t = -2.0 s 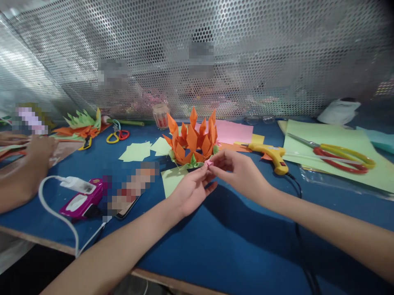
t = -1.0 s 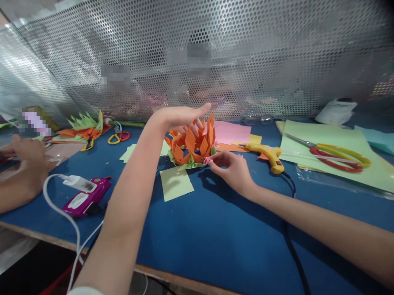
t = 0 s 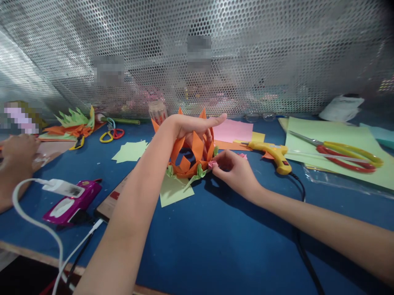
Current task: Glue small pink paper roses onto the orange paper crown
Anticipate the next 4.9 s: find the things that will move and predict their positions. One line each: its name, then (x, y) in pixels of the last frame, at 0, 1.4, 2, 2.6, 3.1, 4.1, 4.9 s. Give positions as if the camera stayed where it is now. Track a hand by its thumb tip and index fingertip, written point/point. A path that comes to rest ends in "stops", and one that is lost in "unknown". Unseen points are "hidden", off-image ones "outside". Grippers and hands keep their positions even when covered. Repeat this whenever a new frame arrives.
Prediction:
left hand: (225, 120)/(217, 128) (231, 126)/(220, 135) (237, 124)/(224, 141) (238, 122)/(224, 148) (238, 122)/(224, 150) (232, 125)/(224, 143) (238, 122)/(227, 148)

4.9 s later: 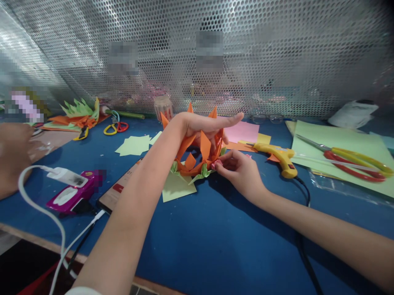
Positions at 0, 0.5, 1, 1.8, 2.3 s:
left hand: (251, 120)/(233, 148) (239, 144)/(224, 155) (238, 142)/(227, 154) (241, 143)/(229, 153) (234, 123)/(225, 135)

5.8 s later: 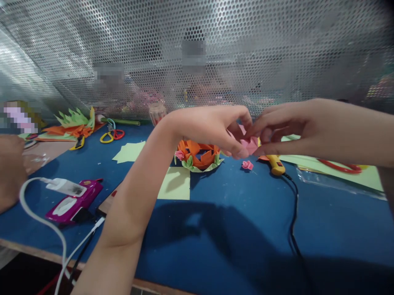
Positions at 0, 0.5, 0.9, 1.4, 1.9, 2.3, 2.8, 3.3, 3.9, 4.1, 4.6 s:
small pink paper rose: (247, 147) (262, 126) (289, 192) (275, 175) (273, 169) (275, 173) stops
yellow hot glue gun: (275, 161) (275, 161) (275, 155) (292, 136) (349, 125) (345, 140) (348, 140) (352, 140) (357, 140) stops
left hand: (242, 154)/(256, 137) (265, 132)/(267, 119) (289, 200)/(304, 193) (287, 185)/(279, 173) (283, 179)/(276, 167) (282, 182)/(277, 171) (285, 182)/(273, 172) (287, 182)/(269, 173) stops

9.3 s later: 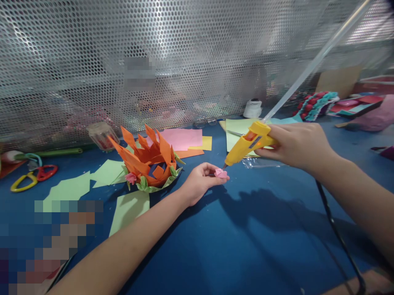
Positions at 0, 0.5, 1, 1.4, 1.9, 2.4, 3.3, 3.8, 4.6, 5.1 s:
yellow hot glue gun: (249, 141) (250, 143) (252, 143) (250, 143) (251, 144) (252, 145) (252, 142) (252, 145) (263, 129) (242, 148)
right hand: (254, 145)/(270, 140) (253, 147)/(271, 142) (257, 143)/(267, 138) (254, 146)/(272, 143) (257, 144)/(266, 139) (255, 145)/(267, 141) (256, 143)/(273, 143) (254, 146)/(269, 143) (256, 137)/(279, 135) (238, 155)/(253, 156)

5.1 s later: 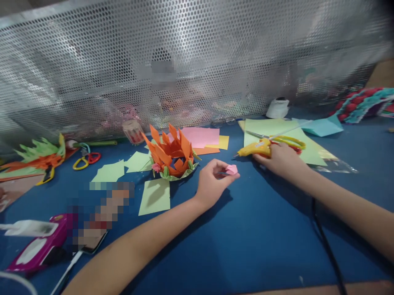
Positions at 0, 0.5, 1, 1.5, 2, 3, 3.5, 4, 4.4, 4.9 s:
small pink paper rose: (231, 170) (184, 186) (175, 181) (175, 178) (175, 178) (173, 178) stops
left hand: (242, 176)/(229, 172) (193, 190)/(183, 186) (178, 182)/(181, 183) (174, 177)/(178, 183) (155, 136)/(160, 139) (184, 143)/(182, 148) (186, 146)/(183, 149) (188, 152)/(181, 162) (188, 146)/(181, 154) (189, 143)/(180, 161)
right hand: (254, 155)/(269, 156) (214, 192)/(212, 191) (184, 191)/(174, 185) (185, 182)/(178, 181) (182, 182)/(180, 181) (179, 181)/(178, 181) (178, 182)/(178, 183) (179, 183)/(174, 183) stops

